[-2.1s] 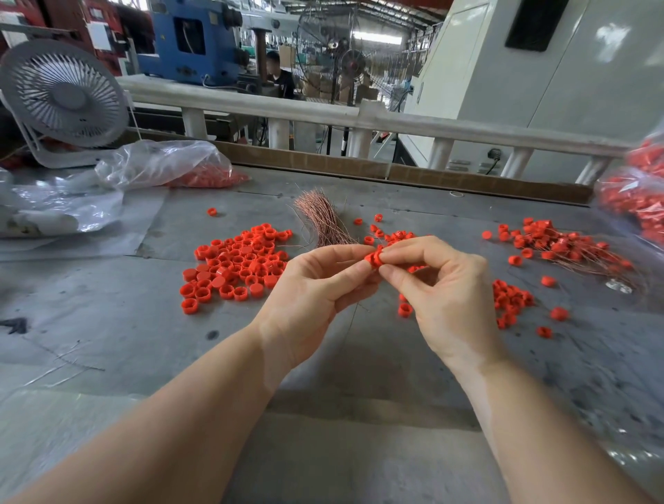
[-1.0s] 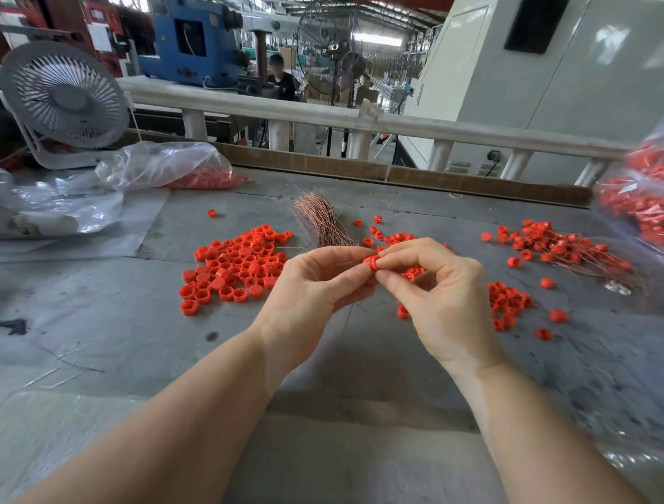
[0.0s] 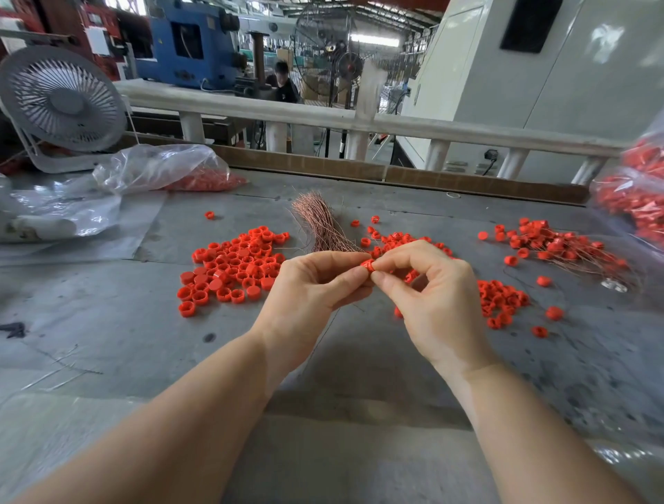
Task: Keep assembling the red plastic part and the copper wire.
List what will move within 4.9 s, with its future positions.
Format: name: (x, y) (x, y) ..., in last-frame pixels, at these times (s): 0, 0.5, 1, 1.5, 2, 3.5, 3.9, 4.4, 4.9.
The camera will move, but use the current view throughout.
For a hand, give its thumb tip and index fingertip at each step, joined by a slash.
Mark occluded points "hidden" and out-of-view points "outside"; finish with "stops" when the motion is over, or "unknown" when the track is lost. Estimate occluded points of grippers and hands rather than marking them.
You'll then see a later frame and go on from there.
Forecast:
thin copper wire: (326, 330) (323, 330) (328, 319) (332, 319) (357, 285) (377, 255) (383, 238) (371, 240) (372, 242)
left hand: (366, 273)/(373, 259) (366, 272)/(374, 257) (367, 270)/(372, 255) (366, 274)/(369, 260) (362, 263)/(383, 261) (363, 277)/(363, 250) (368, 277)/(372, 256) stops
right hand: (370, 271)/(369, 271) (370, 270)/(367, 269) (372, 265)/(368, 265) (369, 272)/(362, 268) (376, 270)/(380, 267) (377, 266)/(370, 254) (368, 265)/(367, 255) (368, 259)/(365, 253) (367, 262)/(368, 257)

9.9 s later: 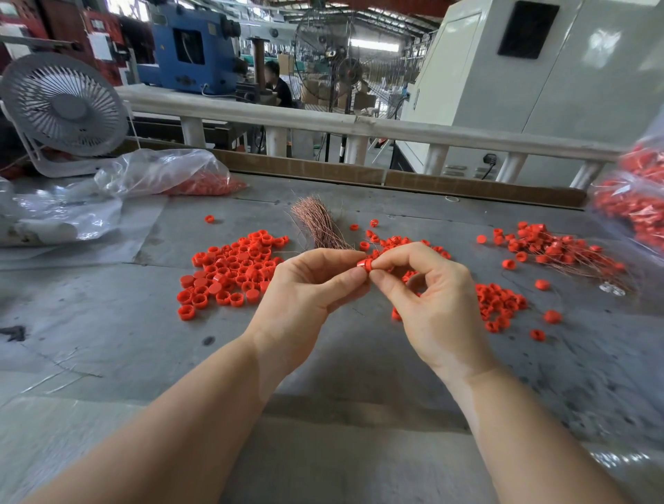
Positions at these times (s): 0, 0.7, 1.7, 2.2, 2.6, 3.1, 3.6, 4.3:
red plastic cap: (365, 264) (364, 266) (365, 264) (365, 264) (364, 268) (374, 274) (378, 277) (370, 279)
left hand: (364, 276)/(370, 260) (363, 277)/(369, 258) (361, 275)/(368, 250) (364, 277)/(367, 258) (361, 278)/(363, 263) (362, 268)/(376, 276) (359, 268)/(382, 280) (367, 280)/(373, 272)
right hand: (366, 267)/(368, 267) (368, 268)/(367, 269) (370, 262)/(369, 255) (368, 265)/(367, 258) (365, 272)/(360, 263) (364, 277)/(371, 274) (380, 280)/(385, 283) (360, 285)/(367, 255)

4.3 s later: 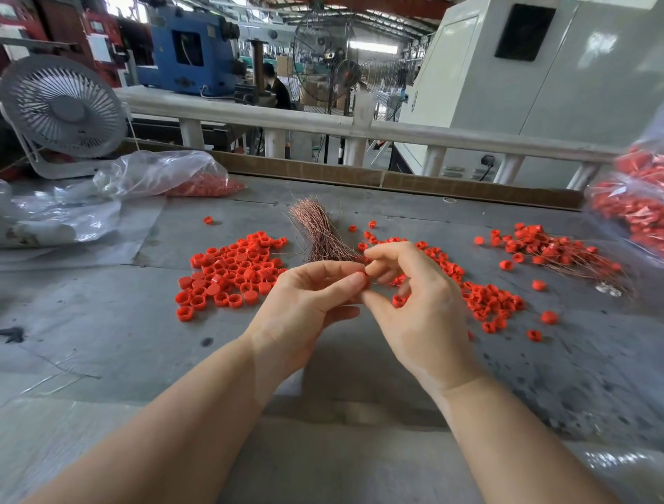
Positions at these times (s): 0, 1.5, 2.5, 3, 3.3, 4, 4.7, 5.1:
thin copper wire: hidden (337, 212) (333, 190) (384, 266) (383, 268) (375, 276) hidden hidden
left hand: (364, 282)/(369, 274) (361, 279)/(367, 275) (365, 288)/(357, 265) (356, 265)/(372, 260) (361, 275)/(376, 265) (368, 283)/(374, 287) (364, 286)/(370, 286) (366, 288)/(371, 288)
right hand: (357, 286)/(363, 256) (359, 262)/(356, 257) (347, 279)/(339, 273) (375, 254)/(370, 273) (382, 252)/(371, 275) (377, 256)/(376, 275) (492, 236)/(483, 244) (549, 267)/(539, 264)

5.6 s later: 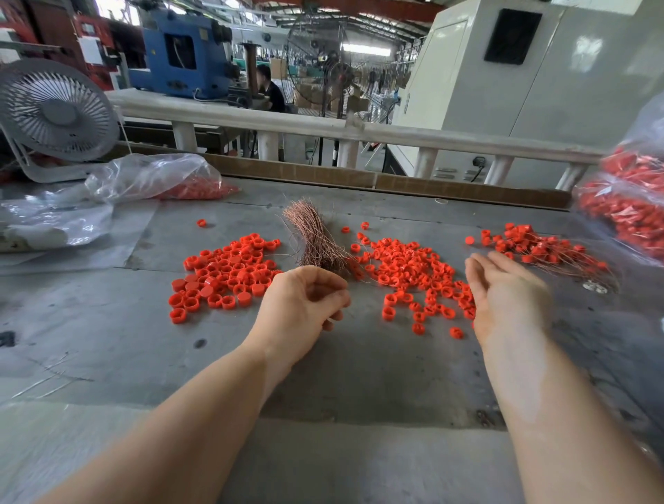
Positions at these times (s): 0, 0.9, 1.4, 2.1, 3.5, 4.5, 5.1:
thin copper wire: hidden hidden hidden (355, 289) (355, 263) (365, 259) (372, 259)
left hand: (344, 295)/(345, 289) (306, 284)/(312, 269) (317, 286)/(320, 274) (333, 289)/(339, 279) (323, 265)/(338, 258) (303, 260)/(314, 254) (307, 261)/(314, 256)
right hand: (480, 265)/(474, 249) (346, 308)/(326, 299) (374, 285)/(366, 277) (376, 290)/(370, 291) (386, 258)/(376, 254) (418, 249)/(420, 252) (433, 254)/(439, 252)

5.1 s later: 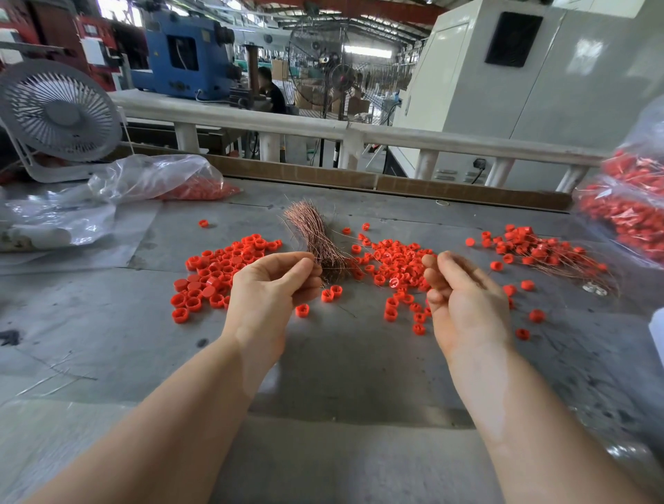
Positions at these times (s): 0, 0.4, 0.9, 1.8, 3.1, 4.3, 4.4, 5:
thin copper wire: (373, 260) (374, 258) (368, 258) (346, 272) (363, 281) (361, 275) stops
red plastic cap: (302, 310) (302, 310) (302, 310) hidden hidden (342, 279) (343, 279) (343, 273)
left hand: (308, 261)/(316, 257) (306, 252)/(312, 255) (297, 251)/(302, 264) (334, 272)/(334, 277) (314, 299)/(318, 290) (350, 291)/(350, 270) (351, 291)/(352, 270) (342, 282)/(351, 261)
right hand: (434, 255)/(440, 253) (442, 254)/(441, 259) (438, 252)/(437, 270) (369, 279)/(353, 268) (369, 282)/(361, 283) (363, 274)/(358, 275) stops

